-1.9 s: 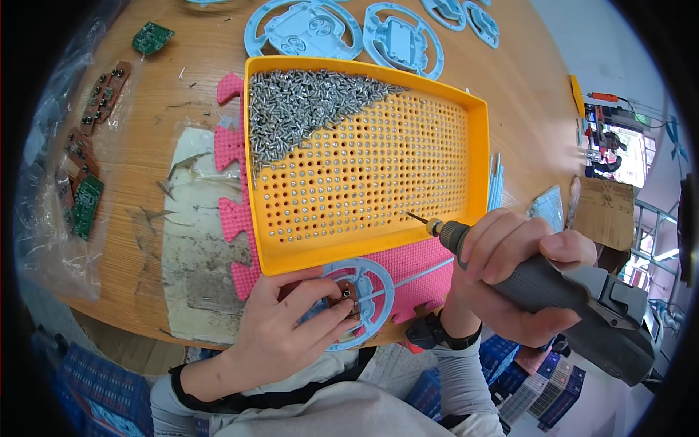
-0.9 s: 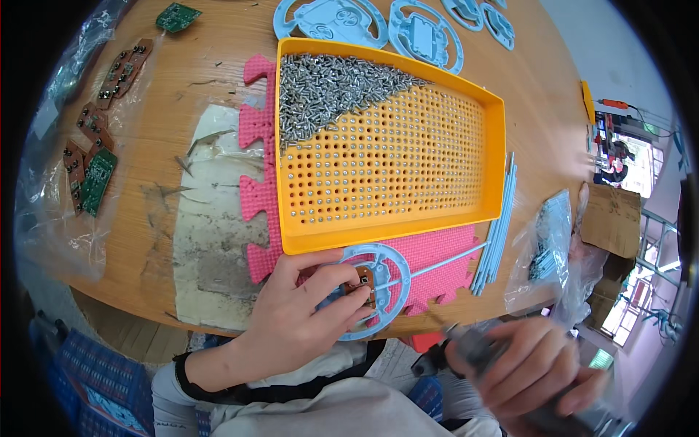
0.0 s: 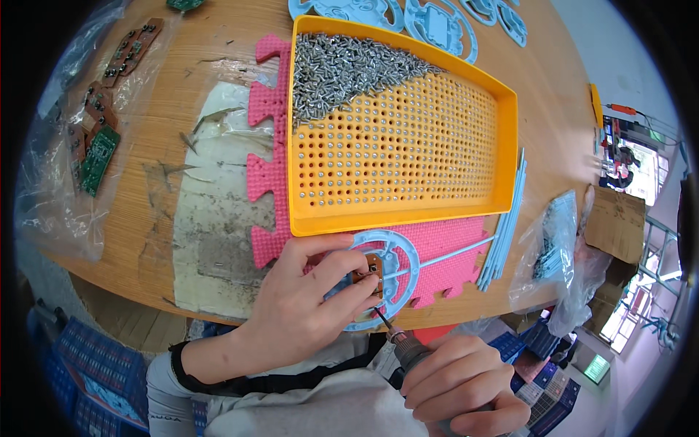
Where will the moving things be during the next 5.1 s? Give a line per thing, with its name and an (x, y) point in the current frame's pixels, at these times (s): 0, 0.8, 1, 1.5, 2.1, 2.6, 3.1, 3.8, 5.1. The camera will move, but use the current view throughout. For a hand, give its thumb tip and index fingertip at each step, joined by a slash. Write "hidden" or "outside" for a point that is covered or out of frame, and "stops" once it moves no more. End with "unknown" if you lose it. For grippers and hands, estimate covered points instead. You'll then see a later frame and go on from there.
grey electric screwdriver: (450, 395) (585, 315) (590, 275) (579, 281) (518, 385) (499, 385) (564, 422) (608, 297) (608, 297)
blue toy steering wheel base with antenna: (371, 280) (367, 281) (370, 284) (369, 282) (371, 283) (371, 281) (369, 282) (348, 279) (367, 291)
blue toy steering wheel cover: (346, 5) (346, 5) (346, 5) (346, 5) (346, 5) (346, 5) (346, 5) (346, 5) (375, 346)
left hand: (362, 304)/(374, 282) (355, 304)/(366, 282) (360, 309)/(367, 287) (355, 306)/(368, 282) (362, 306)/(375, 285) (362, 307)/(370, 279) (365, 302)/(372, 280) (349, 294)/(353, 273) (343, 327)/(338, 257)
right hand: outside/(458, 430) (600, 403)/(627, 307) (609, 345)/(611, 234) (577, 347)/(580, 226) outside/(544, 395) (444, 406)/(476, 374) outside/(489, 378) (496, 79)/(492, 42) (394, 363)/(387, 354)

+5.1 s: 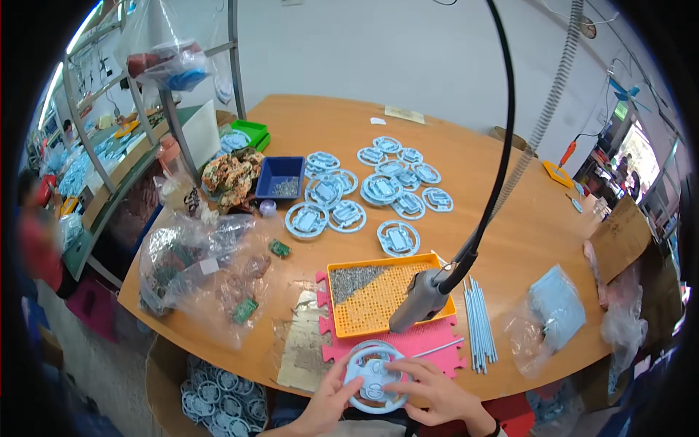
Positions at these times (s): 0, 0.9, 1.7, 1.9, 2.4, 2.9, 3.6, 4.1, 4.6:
blue toy steering wheel base with antenna: (376, 366) (375, 368) (379, 371) (379, 370) (376, 373) (376, 375) (383, 389) (389, 364) (392, 378)
blue toy steering wheel cover: (377, 380) (378, 367) (372, 368) (371, 367) (368, 364) (367, 362) (377, 384) hidden hidden
left hand: (364, 381)/(361, 355) (349, 378)/(347, 356) (355, 378)/(357, 357) (357, 375)/(359, 357) (367, 375)/(368, 359) (374, 381)/(371, 365) (392, 401)/(394, 374) (395, 394)/(409, 376) (396, 400)/(412, 380)
right hand: (402, 407)/(386, 388) (394, 387)/(375, 362) (388, 387)/(367, 363) (387, 388)/(367, 364) (364, 395)/(350, 349) (365, 400)/(351, 353) (407, 384)/(398, 372) (420, 337)/(437, 294) (464, 309)/(450, 279)

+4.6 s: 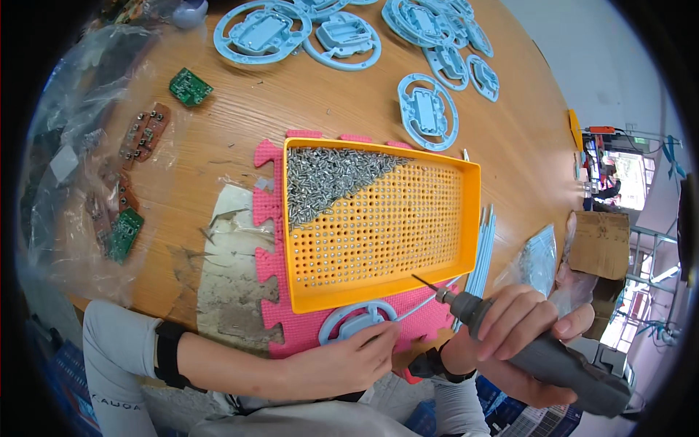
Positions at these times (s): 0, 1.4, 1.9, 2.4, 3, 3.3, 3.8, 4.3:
grey electric screwdriver: (535, 350) (472, 373) (454, 376) (440, 370) (514, 324) (504, 313) (519, 379) (454, 396)
right hand: (562, 409)/(565, 325) outside/(505, 377) outside/(479, 392) outside/(459, 386) (525, 348)/(535, 317) (516, 368)/(515, 290) (550, 435)/(549, 386) outside/(467, 412)

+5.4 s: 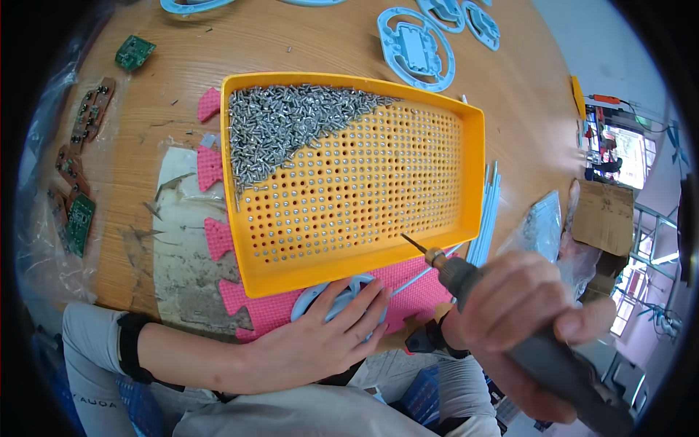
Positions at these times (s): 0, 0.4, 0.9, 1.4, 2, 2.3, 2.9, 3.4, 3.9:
grey electric screwdriver: (535, 347) (525, 321) (504, 400) (389, 403) (372, 400) (459, 411) (507, 335) (505, 408) (374, 432)
blue toy steering wheel base with antenna: (340, 307) (339, 309) (343, 306) (346, 303) (347, 302) (344, 304) (343, 307) (352, 311) (357, 307)
left hand: (345, 347)/(379, 321) (344, 350)/(382, 320) (348, 350)/(378, 320) (346, 339)/(383, 311) (351, 342)/(390, 312) (347, 346)/(380, 317) (349, 349)/(380, 320) (351, 359)/(389, 329) (351, 354)/(386, 328)
right hand: (544, 385)/(564, 335) (540, 408)/(544, 266) outside/(551, 428) outside (358, 428)/(368, 415) outside (519, 424)/(517, 294) outside outside

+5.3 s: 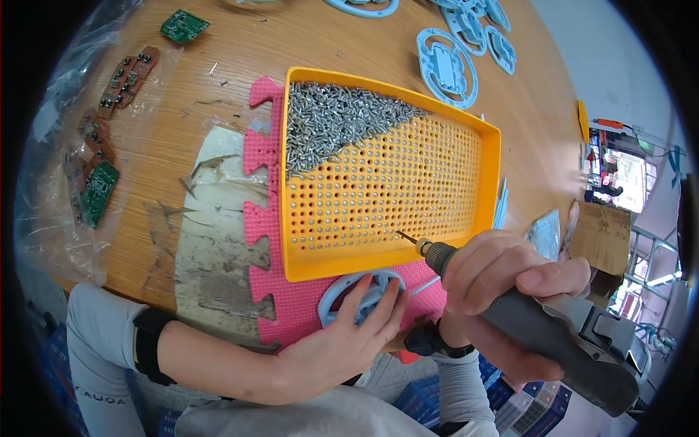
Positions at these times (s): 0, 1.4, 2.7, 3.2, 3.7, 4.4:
grey electric screwdriver: (530, 324) (413, 421) (545, 318) (549, 314) (549, 361) (516, 368)
blue toy steering wheel base with antenna: (363, 306) (362, 291) (360, 297) (354, 296) stops
left hand: (366, 348)/(399, 317) (362, 328)/(389, 300) (360, 345)/(397, 304) (370, 336)/(392, 294) (369, 334)/(400, 296) (372, 336)/(398, 308)
right hand: (529, 408)/(537, 283) outside (546, 389)/(551, 279) (554, 382)/(551, 267) (561, 409)/(579, 350) (514, 420)/(519, 347)

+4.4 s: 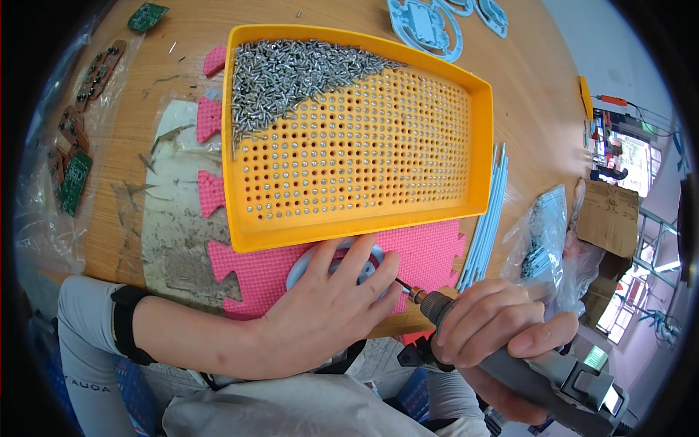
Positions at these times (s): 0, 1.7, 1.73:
grey electric screwdriver: (519, 366) (566, 346) (560, 336)
blue toy steering wheel base with antenna: (336, 275) (293, 291) (272, 307)
left hand: (358, 321)/(385, 290) (323, 338)/(367, 300) (303, 355)/(344, 317)
right hand: (513, 431)/(524, 340) (539, 386)/(534, 267) (532, 381)/(531, 261)

